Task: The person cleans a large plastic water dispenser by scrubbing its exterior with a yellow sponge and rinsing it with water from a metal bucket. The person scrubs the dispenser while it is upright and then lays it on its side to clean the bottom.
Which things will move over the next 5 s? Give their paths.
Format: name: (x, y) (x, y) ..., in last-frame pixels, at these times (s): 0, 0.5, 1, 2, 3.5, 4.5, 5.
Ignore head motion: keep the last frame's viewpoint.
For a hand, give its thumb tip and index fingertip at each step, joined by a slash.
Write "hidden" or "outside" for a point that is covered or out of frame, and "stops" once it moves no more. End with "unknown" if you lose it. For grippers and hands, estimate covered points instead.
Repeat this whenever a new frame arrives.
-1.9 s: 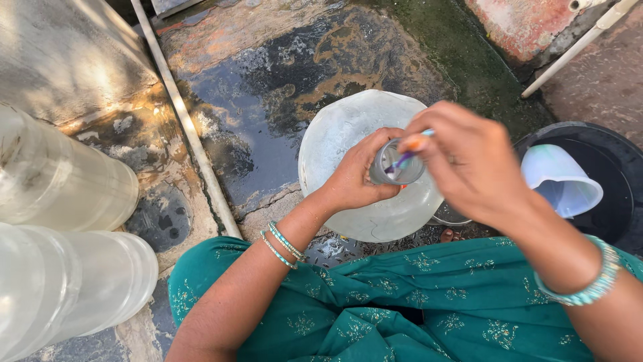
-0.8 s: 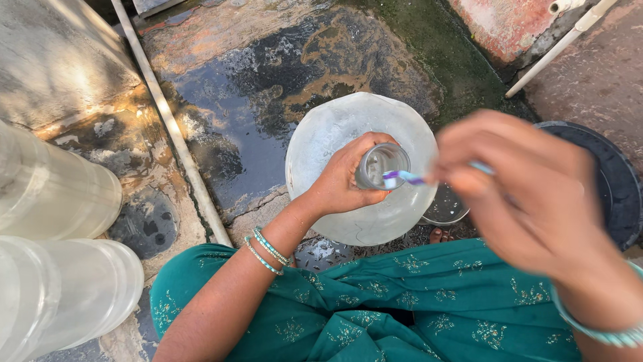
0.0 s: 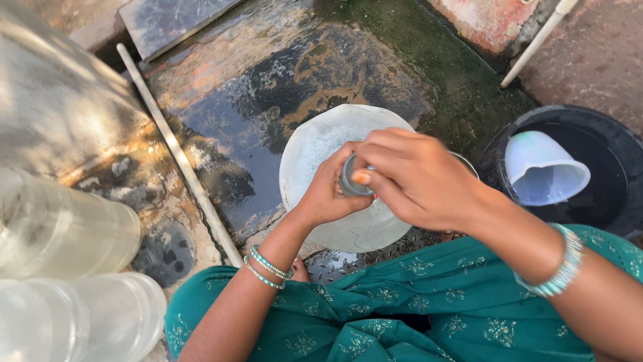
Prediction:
large clear plastic water jug: (352, 179) (355, 180) (338, 186) (335, 179) (336, 176) hidden hidden
purple and teal toothbrush: hidden hidden (395, 174) (408, 176) (380, 178) (436, 185) (417, 196)
yellow sponge: (309, 250) (309, 250) (309, 250) (309, 250) (309, 250) (309, 250) (327, 238)
left hand: (371, 200)/(372, 154) (375, 200)/(368, 149) (370, 196)/(368, 145) (359, 205)/(374, 159) (360, 208)/(381, 163) unknown
right hand: (363, 177)/(364, 170) (372, 182)/(373, 174) (416, 165)/(414, 176) (414, 149)/(411, 168) (382, 178)/(384, 179) (424, 185)/(432, 178) (337, 251)/(349, 237)

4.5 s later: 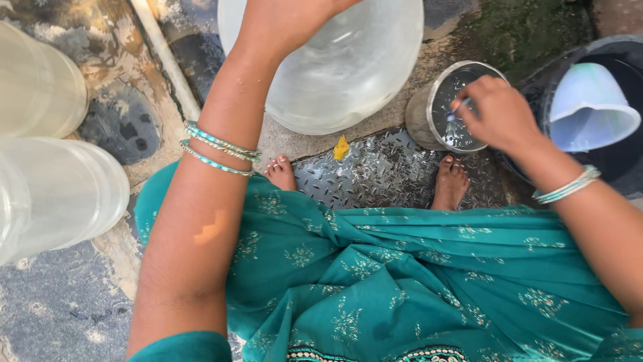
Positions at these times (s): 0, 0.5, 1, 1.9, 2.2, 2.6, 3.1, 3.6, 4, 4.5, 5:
large clear plastic water jug: hidden hidden hidden (302, 38) (301, 35) (295, 39) (279, 46) (276, 52) (278, 51) (275, 47) (286, 47)
purple and teal toothbrush: (458, 109) (432, 118) stops
yellow sponge: (342, 149) (328, 151) (378, 115) (457, 72) (459, 80) (450, 113) (339, 3) (292, 57) (332, 38) (368, 41) (523, 13)
right hand: (452, 104)/(463, 98) (321, 161)/(337, 148) (386, 110)/(380, 103) (475, 79)/(469, 70) (478, 73)/(473, 70) (453, 117)/(461, 110) (381, 36)/(390, 8) (316, 90)/(326, 59) (353, 67)/(359, 53) (409, 28)/(418, 14) (544, 20)/(554, 9)

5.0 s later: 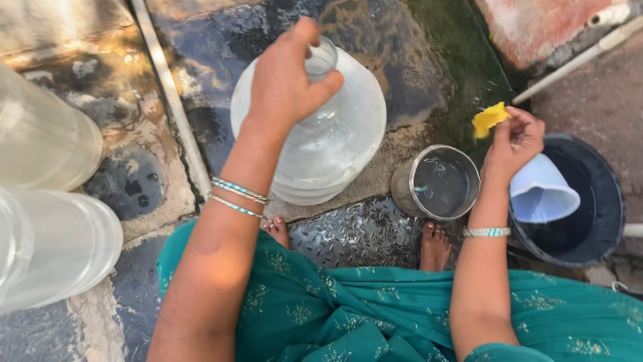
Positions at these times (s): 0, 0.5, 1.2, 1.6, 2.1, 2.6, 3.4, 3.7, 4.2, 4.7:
large clear plastic water jug: (311, 129) (317, 123) (318, 122) (310, 128) (307, 128) (300, 128) (296, 131) (294, 131) (301, 128) (300, 130)
yellow sponge: (489, 119) (460, 160) (444, 158) (341, 128) (331, 146) (358, 129) (373, 111) (371, 116) (365, 117) (368, 113)
left hand: (336, 79)/(313, 48) (330, 71)/(322, 24) (339, 72)/(323, 37) (338, 77)/(318, 44) (332, 77)/(310, 43) (354, 144)/(340, 119) (352, 89)/(349, 76) (350, 90)/(356, 78) (345, 95)/(355, 92) (338, 94)/(345, 96)
right hand: (501, 122)/(507, 116) (477, 161)/(471, 155) (453, 150)/(452, 141) (380, 138)/(378, 112) (336, 161)/(335, 133) (372, 125)/(372, 108) (394, 116)/(383, 101) (390, 123)/(371, 108) (373, 136)/(372, 119) (383, 132)/(387, 123)

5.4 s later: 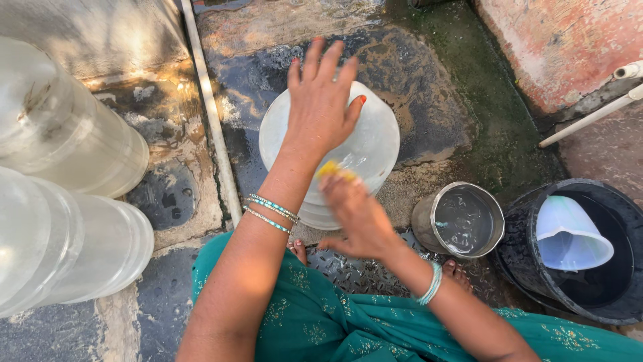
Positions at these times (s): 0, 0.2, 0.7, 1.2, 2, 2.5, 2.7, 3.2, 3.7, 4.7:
large clear plastic water jug: (329, 153) (332, 156) (340, 158) (343, 168) (349, 165) (343, 160) (335, 157) (337, 162) (345, 163) (328, 155)
yellow sponge: (333, 172) (364, 135) (342, 168) (362, 148) (380, 115) (374, 106) (396, 143) (389, 169) (393, 176) (395, 163)
left hand: (355, 95)/(353, 62) (358, 97)/(350, 78) (365, 104)/(355, 98) (365, 112)/(357, 105) (351, 123)/(350, 118) (350, 116)/(346, 112) (353, 96)/(348, 92) (355, 84)/(354, 80) (362, 81)/(360, 73) (271, 105)/(255, 104)
right hand: (322, 237)/(334, 176) (348, 194)/(361, 144) (345, 219)/(347, 168) (345, 207)/(369, 151) (422, 132)/(381, 116) (414, 124)/(378, 106) (414, 152)/(391, 124) (349, 215)/(385, 174) (366, 205)/(401, 175) (403, 163)/(392, 154)

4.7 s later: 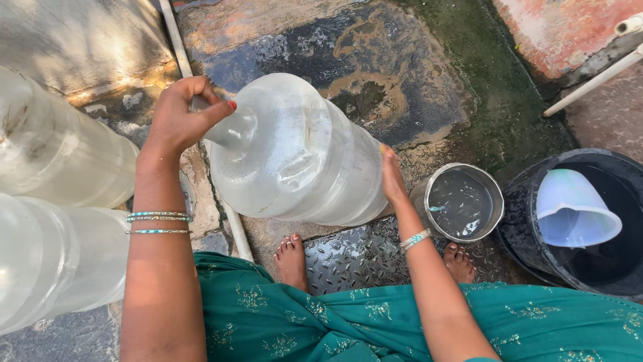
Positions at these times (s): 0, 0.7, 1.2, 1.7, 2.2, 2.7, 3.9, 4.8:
yellow sponge: (383, 150) (397, 174) (393, 162) (377, 148) (301, 150) hidden (327, 138) (303, 149)
left hand: (231, 108)/(214, 110) (235, 107)/(219, 104) (217, 107)/(201, 105) (214, 107)/(199, 108) (209, 104)/(195, 107) (209, 105)/(194, 107) (203, 105)/(189, 115) (206, 99)/(191, 110)
right hand: (388, 149)/(381, 140) (402, 175)/(393, 168) (412, 165)/(390, 157) (374, 162)/(379, 146) (317, 202)/(316, 156) (426, 182)/(383, 182) (352, 179)/(342, 143) (311, 202)/(318, 154)

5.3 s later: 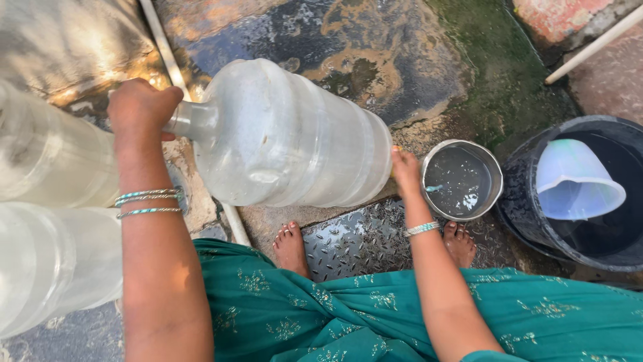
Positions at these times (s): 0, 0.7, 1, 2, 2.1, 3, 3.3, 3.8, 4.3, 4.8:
large clear plastic water jug: (289, 137) (282, 140) (289, 133) (287, 134) (287, 135) (278, 147) (284, 139) (290, 137) (288, 133) (289, 122)
yellow sponge: (395, 152) (451, 151) (326, 131) (389, 141) (396, 151) (331, 86) (285, 183) (249, 151) (362, 136) (339, 128)
left hand: (177, 92)/(162, 102) (192, 90)/(172, 88) (205, 87)/(190, 90) (202, 93)/(186, 92) (204, 94)/(187, 93) (225, 92)/(206, 82) (230, 89)/(207, 80) (233, 89)/(212, 82) (218, 95)/(196, 89) (207, 93)/(188, 89)
right hand: (397, 147)/(391, 150) (445, 153)/(451, 149) (320, 159)/(328, 133) (380, 153)/(388, 132) (401, 148)/(394, 137) (354, 131)/(345, 101) (271, 221)/(268, 175) (240, 204)/(247, 145) (351, 149)/(362, 125) (325, 163)/(340, 124)

